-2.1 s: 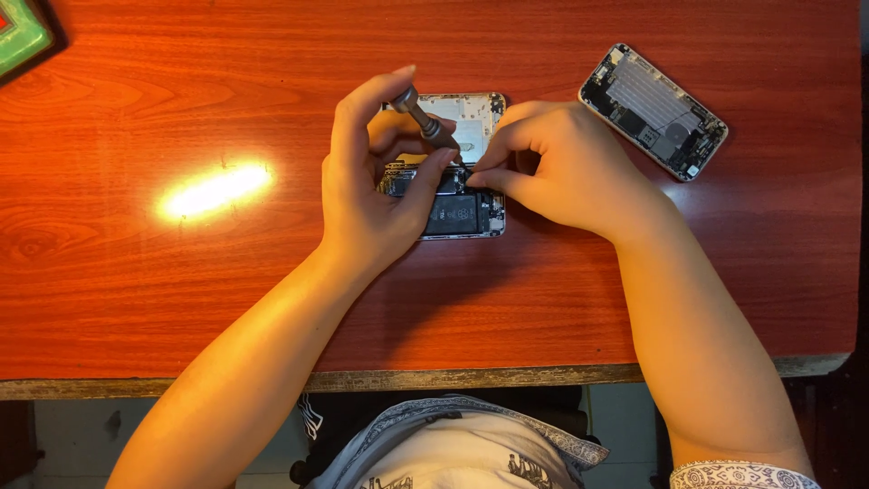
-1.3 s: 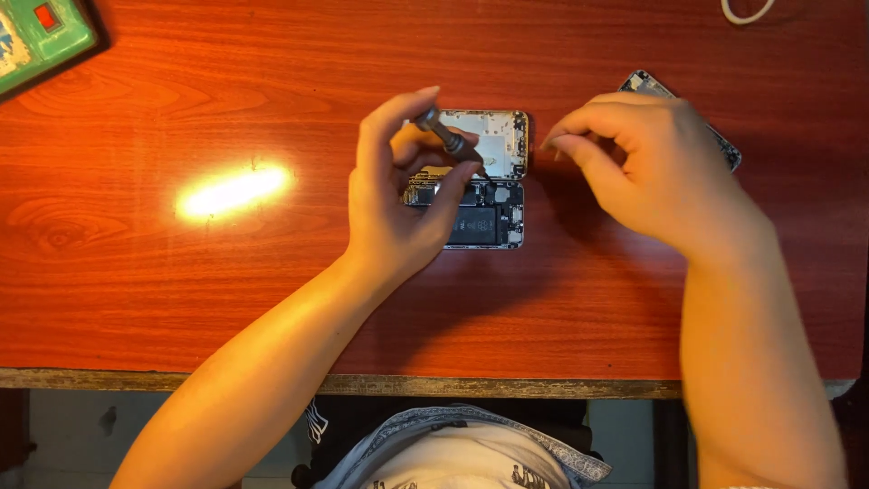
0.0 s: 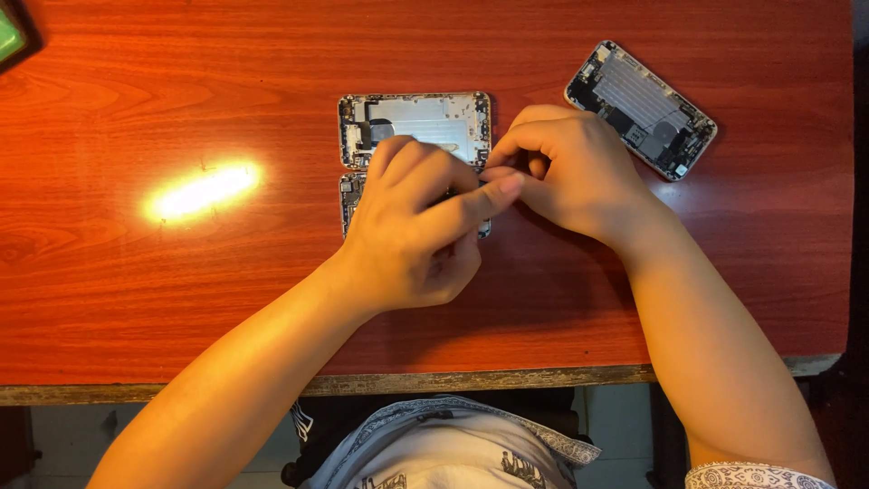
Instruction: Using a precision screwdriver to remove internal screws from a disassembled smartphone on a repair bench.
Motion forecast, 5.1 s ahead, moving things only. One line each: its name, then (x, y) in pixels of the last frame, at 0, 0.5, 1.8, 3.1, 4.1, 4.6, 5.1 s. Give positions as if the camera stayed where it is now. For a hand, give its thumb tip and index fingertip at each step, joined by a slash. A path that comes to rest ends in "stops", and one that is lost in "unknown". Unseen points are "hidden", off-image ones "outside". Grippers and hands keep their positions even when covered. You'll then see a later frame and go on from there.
silver precision screwdriver: (476, 173) (482, 181) (436, 142) hidden (448, 151) (464, 166) (466, 168)
left hand: (449, 211)/(516, 189) (478, 190)/(502, 149) (456, 169)/(423, 99) (448, 210)/(502, 191) (463, 182)/(441, 109) (472, 192)/(463, 126) (472, 193)/(464, 127)
right hand: (488, 173)/(494, 179) (497, 165)/(503, 171) (486, 169)/(489, 173) (494, 184)/(502, 192) (486, 190)/(491, 190) stops

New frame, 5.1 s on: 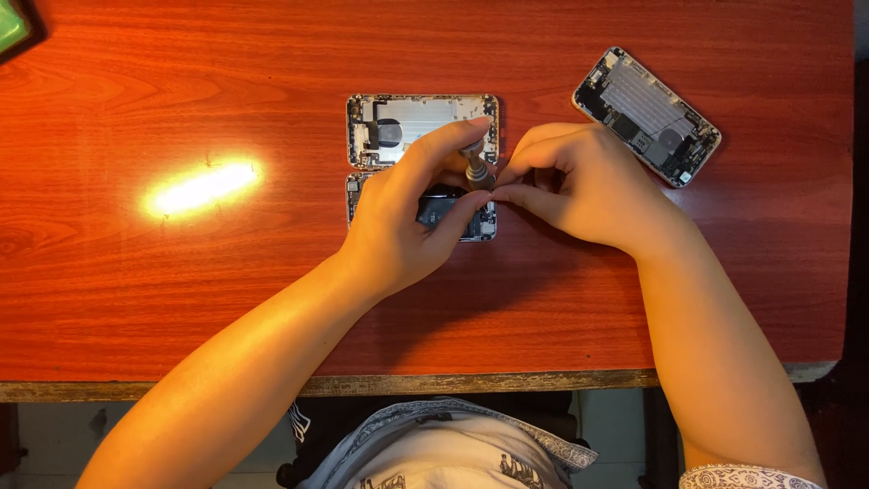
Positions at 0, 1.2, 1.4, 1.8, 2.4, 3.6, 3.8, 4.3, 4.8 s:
silver precision screwdriver: (477, 170) (440, 142) (440, 141) (440, 142) (446, 146) (424, 142) (417, 135) (432, 142) (462, 163)
left hand: (481, 195)/(477, 129) (464, 171)/(425, 98) (464, 171)/(423, 97) (466, 171)/(424, 100) (469, 177)/(427, 106) (451, 162)/(394, 112) (444, 155)/(391, 92) (454, 165)/(416, 98) (469, 187)/(461, 119)
right hand: (492, 195)/(497, 199) (494, 176)/(488, 176) (496, 171)/(488, 175) (483, 190)/(496, 188) (491, 174)/(493, 180) (490, 169)/(486, 171) (501, 154)/(495, 160) (497, 173)/(505, 172) (498, 171)/(500, 177)

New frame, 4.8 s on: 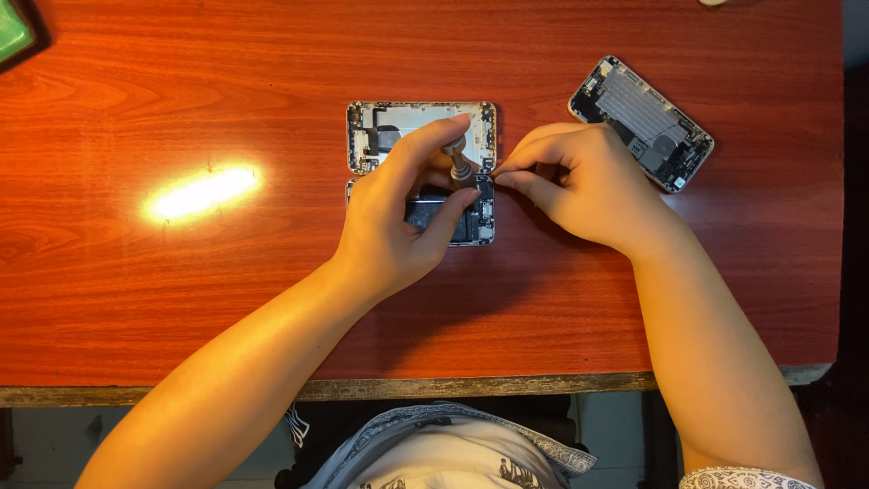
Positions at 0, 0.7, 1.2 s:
left hand: (467, 192)/(459, 125) (461, 208)/(499, 173) (448, 216)/(507, 174)
right hand: (495, 177)/(498, 183) (500, 196)/(509, 202) (492, 197)/(509, 200)

